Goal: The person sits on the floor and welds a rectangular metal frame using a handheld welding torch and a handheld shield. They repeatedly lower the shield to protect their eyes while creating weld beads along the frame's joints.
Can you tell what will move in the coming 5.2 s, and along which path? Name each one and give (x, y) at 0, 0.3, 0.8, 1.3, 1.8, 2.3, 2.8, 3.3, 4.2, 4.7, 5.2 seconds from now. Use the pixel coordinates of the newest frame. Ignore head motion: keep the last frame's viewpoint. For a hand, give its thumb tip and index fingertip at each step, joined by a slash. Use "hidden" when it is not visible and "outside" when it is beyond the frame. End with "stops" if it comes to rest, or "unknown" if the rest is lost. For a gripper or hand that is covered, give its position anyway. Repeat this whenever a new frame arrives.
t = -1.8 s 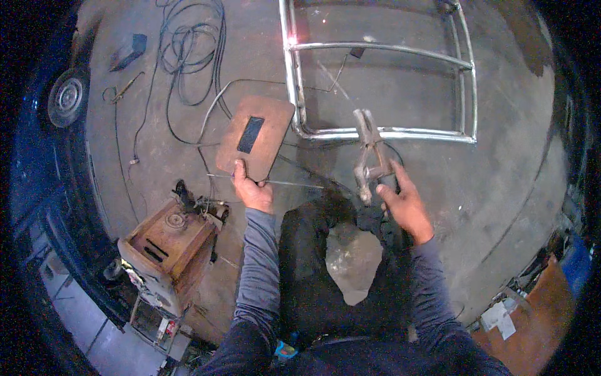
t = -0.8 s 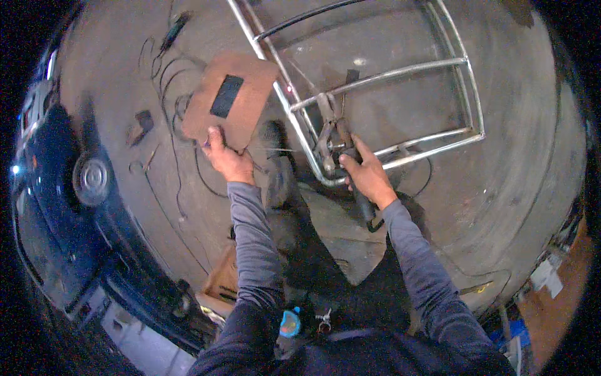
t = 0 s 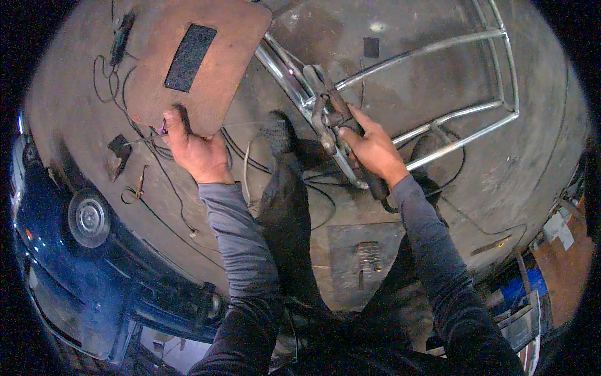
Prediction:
brown handheld welding shield: (193, 59) (220, 50) (267, 64) (272, 63) (267, 60) (189, 56) (278, 61) (274, 60) (190, 48) (245, 45) (273, 55)
left hand: (168, 113)/(171, 99) (185, 103)/(185, 91) (206, 101)/(213, 88) (208, 99)/(212, 82) (205, 99)/(211, 84) (167, 107)/(176, 93) (213, 99)/(215, 83) (213, 98)/(213, 80) (166, 101)/(175, 85) (194, 96)/(201, 81) (213, 94)/(213, 76)

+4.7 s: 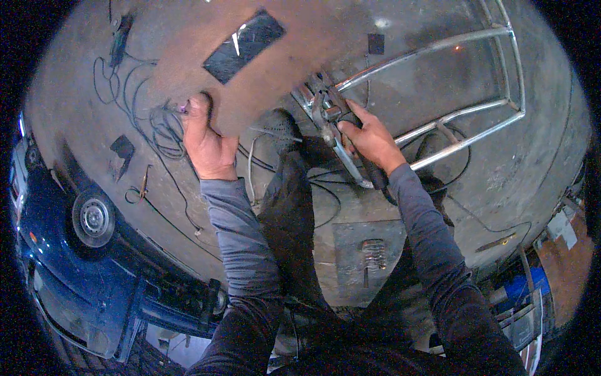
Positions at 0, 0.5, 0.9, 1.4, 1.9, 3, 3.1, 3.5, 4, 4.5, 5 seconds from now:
brown handheld welding shield: (244, 47) (274, 57) (278, 58) (217, 43) (208, 45) (275, 58) (274, 58) (158, 65) (161, 57) (253, 43) (244, 44)
welding torch (electrode holder clamp): (340, 116) (344, 116) (344, 117) (342, 115) (339, 115) (342, 118) (342, 117) (335, 106) (312, 83) (332, 118) (328, 112)
left hand: (194, 102)/(200, 85) (213, 100)/(212, 81) (211, 96)/(219, 84) (182, 99)/(190, 83) (173, 104)/(186, 87) (204, 98)/(212, 80) (205, 99)/(213, 82) (144, 120)/(153, 103) (142, 119)/(153, 99) (180, 103)/(194, 84) (182, 104)/(185, 82)
right hand: (343, 126)/(349, 105) (344, 124)/(347, 102) (342, 125)/(346, 105) (342, 124)/(349, 103) (340, 127)/(347, 109) (339, 121)/(346, 99) (339, 122)/(345, 102) (337, 119)/(345, 94) (318, 96)/(327, 72) (314, 97)/(323, 82) (309, 89)/(316, 75)

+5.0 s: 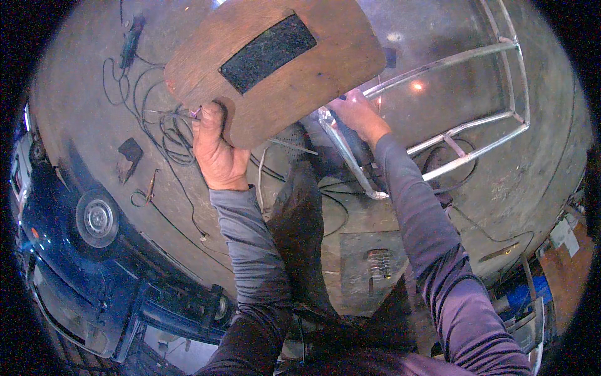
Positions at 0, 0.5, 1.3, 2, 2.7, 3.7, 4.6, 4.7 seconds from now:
brown handheld welding shield: (269, 55) (268, 55) (176, 63) (262, 55) (266, 55) (205, 54) (265, 52) (266, 52)
welding torch (electrode holder clamp): (343, 124) (342, 121) (323, 87) (342, 118) (345, 117) (321, 88) (343, 123) (343, 123)
left hand: (205, 111)/(208, 88) (201, 109)/(208, 87) (160, 124)/(168, 104) (199, 111)/(205, 97) (197, 108)/(209, 92) (171, 118)/(182, 100) (195, 108)/(208, 93) (195, 108)/(208, 92)

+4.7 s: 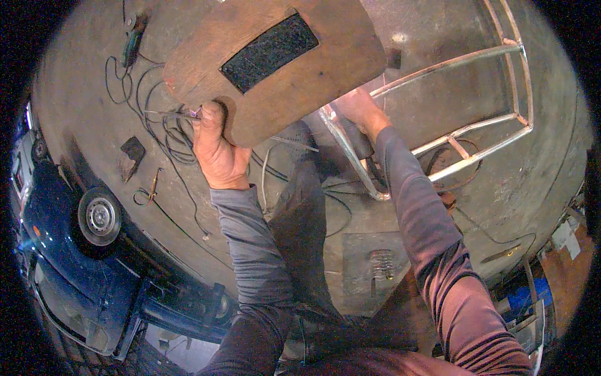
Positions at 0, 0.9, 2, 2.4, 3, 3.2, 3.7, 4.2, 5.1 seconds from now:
brown handheld welding shield: (270, 53) (185, 58) (273, 51) (271, 53) (258, 56) (204, 61) (170, 200) (211, 254) (53, 230)
welding torch (electrode holder clamp): (347, 124) (327, 86) (347, 118) (345, 118) (341, 116) (359, 89) (463, 148) (525, 274) hidden
left hand: (198, 109)/(211, 93) (164, 123)/(176, 101) (210, 105)/(212, 87) (202, 107)/(214, 92) (198, 115)/(208, 95) (178, 125)/(187, 106) (167, 242)/(171, 228) (207, 263)/(209, 254) (64, 261)/(60, 237)
right hand: (331, 101)/(332, 94) (328, 91)/(334, 74) (333, 91)/(332, 89) (329, 95)/(325, 93) (326, 88)/(326, 85) (358, 95)/(360, 76) (470, 175)/(476, 138) (517, 305)/(544, 265) unknown

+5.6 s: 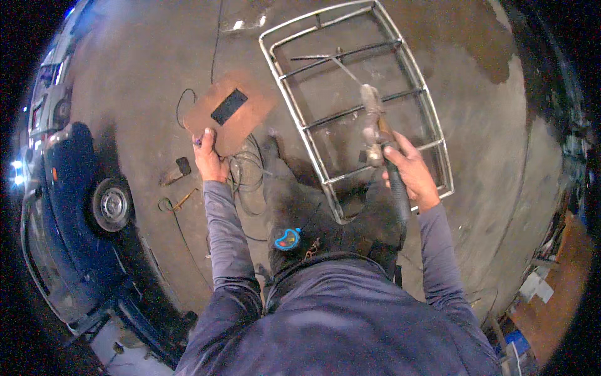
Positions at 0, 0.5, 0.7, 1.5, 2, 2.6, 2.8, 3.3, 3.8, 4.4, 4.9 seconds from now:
brown handheld welding shield: (229, 107) (280, 69) (282, 76) (307, 99) (305, 100) (307, 100) (308, 100) (300, 94) (288, 84) (307, 103) (310, 104)
welding torch (electrode holder clamp): (383, 141) (335, 130) (330, 135) (331, 143) (330, 143) (330, 145) (331, 146) (330, 136) (325, 136) (331, 157) (334, 158)
left hand: (211, 130)/(203, 122) (263, 80)/(261, 78) (265, 88)/(268, 86) (280, 99)/(284, 100) (279, 99)/(283, 99) (283, 99)/(287, 98) (284, 99)/(288, 98) (275, 97)/(277, 95) (266, 94)/(270, 93) (282, 100)/(286, 99) (283, 101)/(286, 99)
right hand: (388, 149)/(392, 133) (339, 133)/(345, 127) (333, 139)/(339, 134) (328, 137)/(333, 140) (327, 136)/(331, 137) (327, 138)/(330, 142) (327, 140)/(331, 142) (330, 137)/(333, 135) (327, 140)/(332, 136) (330, 150)/(329, 149) (330, 148)/(331, 147)

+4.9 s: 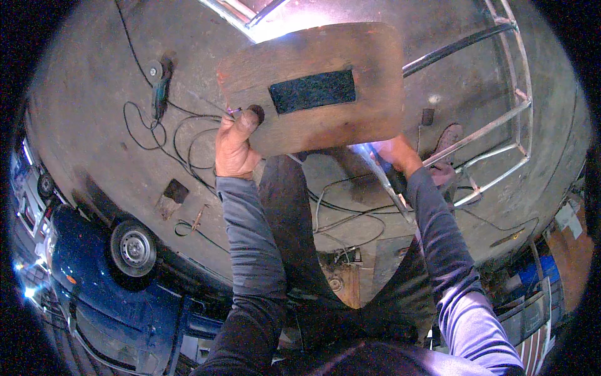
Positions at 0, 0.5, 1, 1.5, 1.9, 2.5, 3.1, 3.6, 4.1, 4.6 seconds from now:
brown handheld welding shield: (313, 91) (305, 92) (249, 58) (240, 59) (306, 94) (303, 90) (297, 86) (181, 65) (266, 66) (270, 64)
welding torch (electrode holder clamp): (377, 154) (373, 151) (354, 117) (351, 118) (378, 157) (378, 154) (374, 147) (327, 91) (357, 133) (358, 132)
left hand: (241, 118)/(248, 99) (238, 117)/(245, 93) (208, 109)/(213, 94) (197, 113)/(209, 99) (239, 119)/(244, 94) (236, 111)/(242, 93) (228, 114)/(237, 94) (164, 120)/(173, 104) (209, 112)/(216, 96) (212, 109)/(217, 90)
right hand: (367, 138)/(365, 131) (362, 142)/(362, 130) (361, 132)/(366, 111) (358, 132)/(363, 114) (356, 131)/(360, 117) (358, 126)/(357, 121) (356, 126)/(358, 122) (333, 100)/(333, 82) (325, 99)/(329, 85) (330, 99)/(326, 93)

